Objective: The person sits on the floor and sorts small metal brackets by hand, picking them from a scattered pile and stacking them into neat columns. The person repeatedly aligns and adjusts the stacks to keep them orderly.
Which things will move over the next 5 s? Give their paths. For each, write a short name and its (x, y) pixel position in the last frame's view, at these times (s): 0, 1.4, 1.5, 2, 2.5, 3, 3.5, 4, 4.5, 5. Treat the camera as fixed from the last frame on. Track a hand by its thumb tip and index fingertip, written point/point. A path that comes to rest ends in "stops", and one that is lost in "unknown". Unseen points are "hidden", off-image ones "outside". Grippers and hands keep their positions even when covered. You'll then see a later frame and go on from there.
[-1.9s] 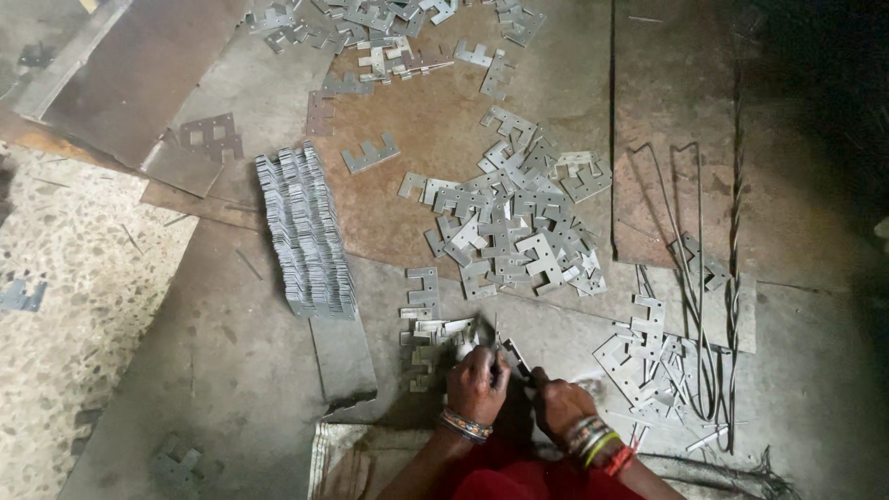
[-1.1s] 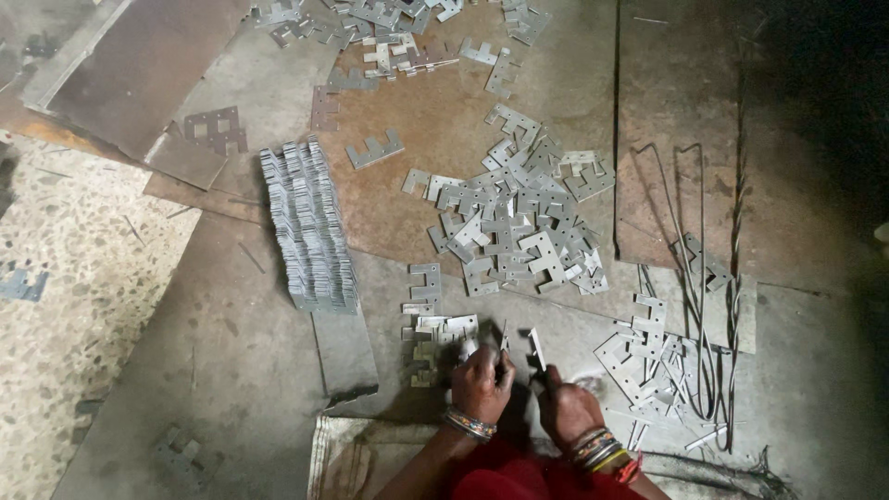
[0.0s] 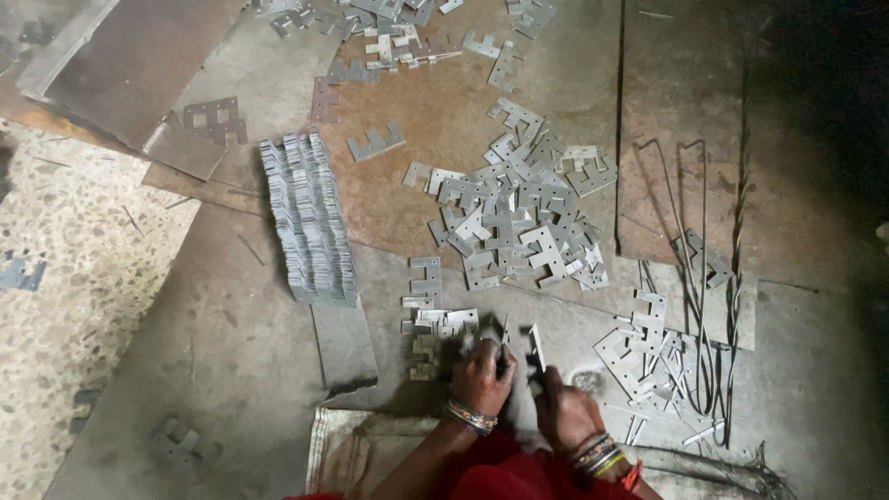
thin bunch of E-shaped metal plates: (536, 351) (527, 372) (548, 350) (573, 376) (540, 367) (567, 375) (531, 367) (562, 369) (529, 363) (561, 371)
left hand: (499, 351)/(493, 352) (510, 373)/(500, 374) (505, 377)/(502, 372) (517, 388)/(510, 374) (515, 382)/(513, 381) (510, 383)/(509, 374) (512, 386)/(509, 374) (508, 379)/(506, 383) (515, 377)/(510, 367) (514, 377)/(508, 377)
right hand: (538, 390)/(543, 377) (551, 399)/(550, 384) (555, 391)/(554, 375) (561, 399)/(570, 372) (551, 407)/(548, 382) (563, 402)/(561, 382) (548, 397)/(556, 371) (546, 393)/(549, 370) (551, 403)/(556, 378) (548, 397)/(552, 374)

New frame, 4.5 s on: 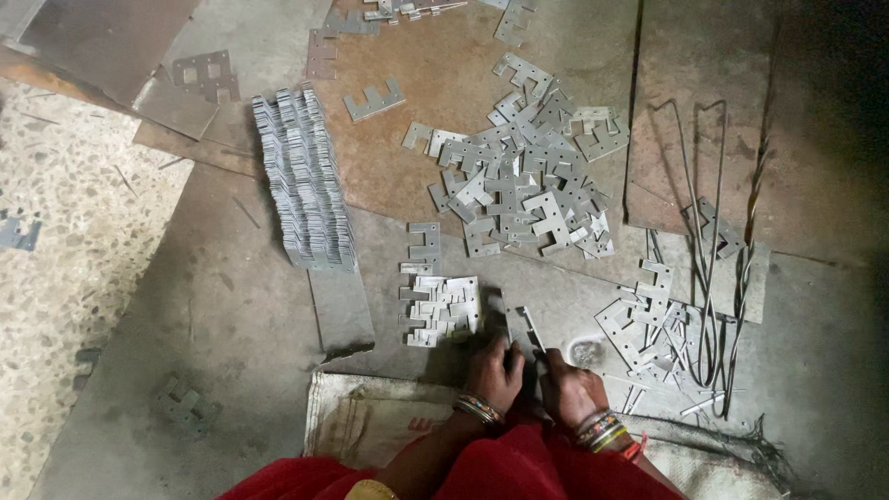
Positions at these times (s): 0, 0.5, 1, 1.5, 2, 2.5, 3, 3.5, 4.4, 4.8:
bunch of grey E-shaped metal plates: (499, 321) (492, 317) (492, 322) (481, 314) (486, 320) (515, 301) (519, 297) (511, 326) (508, 348) (471, 332)
thin bunch of E-shaped metal plates: (529, 335) (562, 345) (529, 332) (552, 331) (529, 328) (559, 304) (563, 303) (568, 319) (596, 292) (494, 341)
left hand: (515, 350)/(510, 339) (514, 349)/(508, 349) (505, 357)/(496, 340) (506, 348)/(497, 342) (501, 347)/(495, 347) (505, 330)/(505, 335) (512, 331)/(515, 335) (517, 343)/(507, 309) (490, 368)/(492, 333) (477, 331)/(476, 320)
right hand: (550, 376)/(556, 350) (547, 369)/(553, 347) (548, 373)/(552, 354) (547, 364)/(551, 352) (552, 362)/(551, 346) (562, 344)/(546, 334) (561, 344)/(549, 332) (565, 353)/(558, 340) (592, 321)/(583, 310) (506, 362)/(505, 346)

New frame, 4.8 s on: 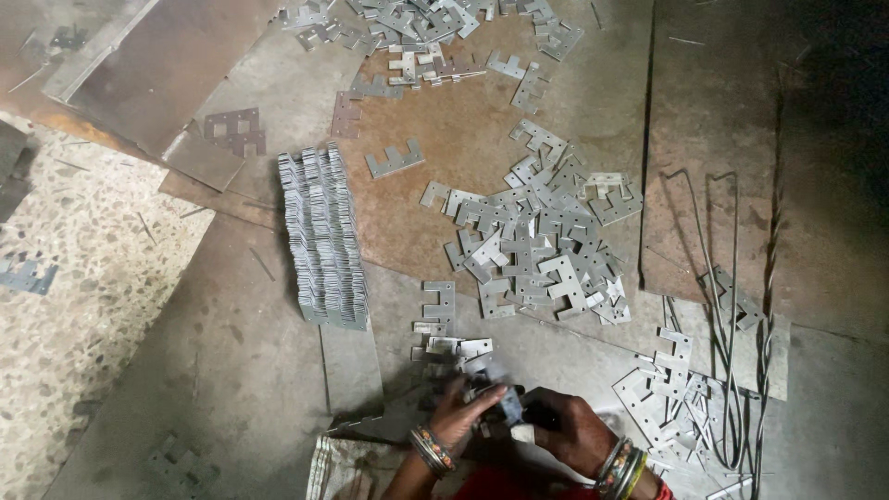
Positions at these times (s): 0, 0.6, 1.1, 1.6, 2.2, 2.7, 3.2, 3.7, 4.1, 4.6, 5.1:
bunch of grey E-shaped metal plates: (486, 393) (468, 390) (474, 382) (468, 383) (470, 402) (481, 396) (477, 393) (482, 393) (479, 386) (473, 386) (466, 392)
light silver E-shaped metal plate: (563, 285) (565, 283) (516, 319) hidden hidden hidden hidden hidden hidden hidden hidden
left hand: (493, 393)/(492, 380) (476, 383)/(469, 374) (457, 379)/(464, 362) (474, 377)/(478, 360) (467, 384)/(457, 373) (477, 374)/(487, 364) (479, 382)/(485, 372) (459, 360)/(488, 369) (460, 357)/(496, 375) (460, 362)/(485, 367) (469, 372)/(473, 365)
right hand: (524, 429)/(523, 411) (558, 282)/(578, 258) (551, 333)/(522, 319) (585, 296)/(571, 262) (572, 303)/(554, 282) (580, 308)/(581, 274) (584, 333)/(572, 322) (559, 347)/(548, 315) (591, 266)/(616, 267) (579, 333)/(570, 315) (598, 332)/(585, 311)

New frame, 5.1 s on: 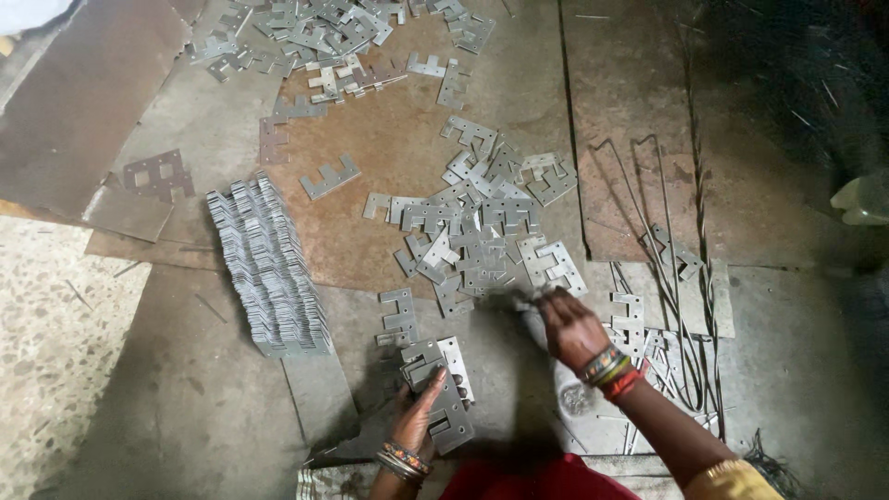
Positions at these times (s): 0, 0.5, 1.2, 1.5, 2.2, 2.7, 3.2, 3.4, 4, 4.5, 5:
bunch of grey E-shaped metal plates: (438, 397) (437, 390) (428, 390) (419, 386) hidden hidden hidden (390, 396) (405, 397) (414, 386) (413, 393)
left hand: (437, 378)/(441, 369) (398, 358)/(444, 357) (390, 365)/(421, 356) (390, 365)/(423, 361) unknown
right hand: (555, 312)/(540, 294) (554, 262)/(572, 252) (521, 277)/(540, 257) (539, 284)/(536, 267) unknown

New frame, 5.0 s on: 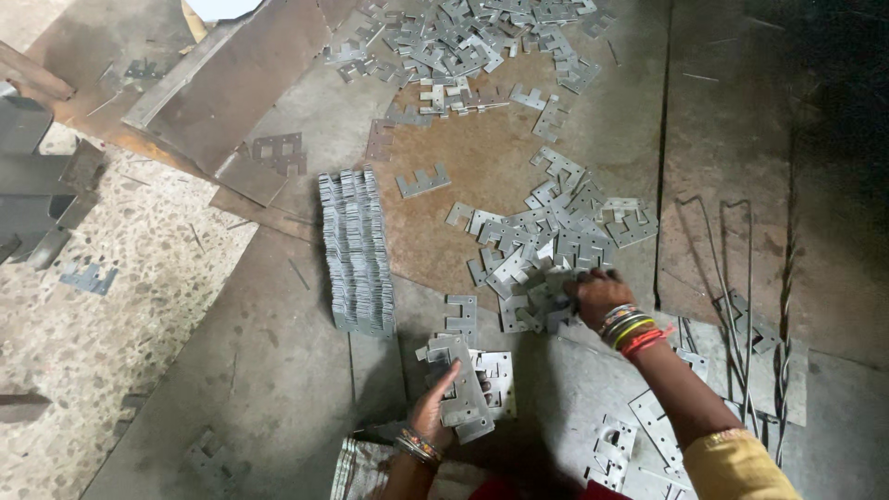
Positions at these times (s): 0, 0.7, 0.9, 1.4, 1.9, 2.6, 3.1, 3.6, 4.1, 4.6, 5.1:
bunch of grey E-shaped metal plates: (460, 387) (461, 382) (462, 381) (456, 386) (466, 393) (455, 379) (444, 381) (454, 377) (445, 382) (440, 376) (391, 345)
small stack of shiny E-shaped plates: (492, 383) (492, 383) (492, 383) (492, 383) (492, 383) (492, 383) (492, 383) (492, 383) (492, 383) (492, 383) (460, 383)
left hand: (450, 365)/(468, 361) (427, 353)/(467, 356) (438, 357)/(470, 355) (433, 358)/(461, 359) (444, 361)/(472, 362) (449, 363)/(466, 358) (436, 364)/(453, 360) (434, 357)/(459, 356) (446, 368)/(456, 365) (442, 365)/(450, 357) (376, 363)/(377, 334)
right hand: (579, 296)/(565, 287) (550, 332)/(527, 302) (556, 313)/(552, 293) (574, 293)/(557, 279) (538, 344)/(536, 327) (583, 344)/(580, 331) (519, 273)/(501, 256) (531, 322)/(514, 311) (537, 311)/(523, 278) (533, 354)/(502, 331) (487, 387)/(449, 367)

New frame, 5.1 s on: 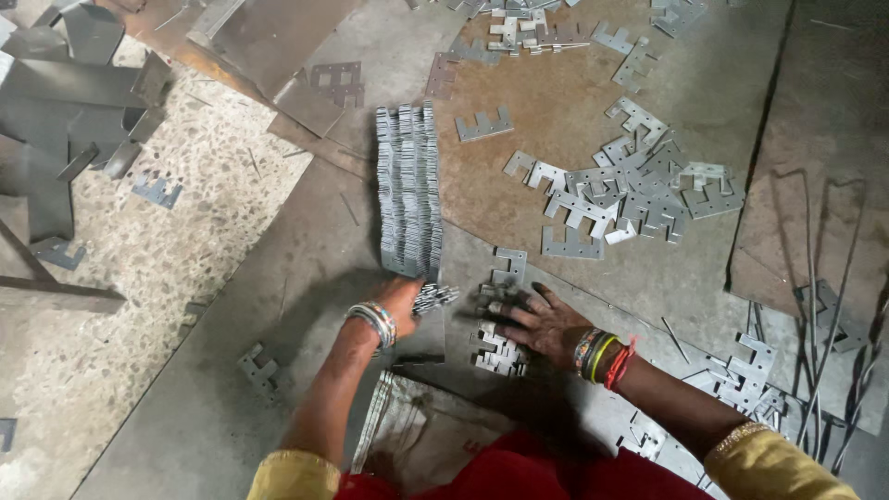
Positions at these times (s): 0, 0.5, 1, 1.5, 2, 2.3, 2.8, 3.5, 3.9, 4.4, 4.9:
bunch of grey E-shaped metal plates: (435, 297) (424, 290) (394, 272) (391, 271) (401, 275) (399, 271) (399, 275) hidden hidden hidden hidden
small stack of shiny E-shaped plates: (503, 344) (530, 346) (410, 311) (390, 289) (396, 291) (394, 287) (393, 289) hidden hidden hidden hidden
long row of stacked E-shaped plates: (410, 192) (410, 192) (410, 192) (391, 189) (400, 198) (397, 193) (403, 197) (408, 209) stops
loose heap of E-shaped metal plates: (628, 185) (628, 185) (628, 185) (628, 185) (628, 185) (628, 185) (628, 185) (628, 185) (628, 185) (630, 193) (570, 224)
left hand: (419, 313)/(422, 284) (408, 304)/(416, 274) (406, 301)/(352, 237) (340, 269)/(350, 264) (341, 263)/(362, 246) (356, 265)/(367, 257) (355, 263)/(367, 252) (476, 326)/(472, 288) (506, 326)/(479, 288) (522, 316)/(494, 267) (520, 288)/(487, 261)
right hand: (529, 352)/(493, 328) (555, 350)/(525, 330) (445, 328)/(430, 309) (412, 293)/(445, 232) (423, 300)/(450, 244) (417, 304)/(443, 246) (413, 302)/(421, 248) (692, 267)/(683, 236) (717, 243)/(724, 213) (699, 199)/(704, 169) (659, 267)/(640, 236)

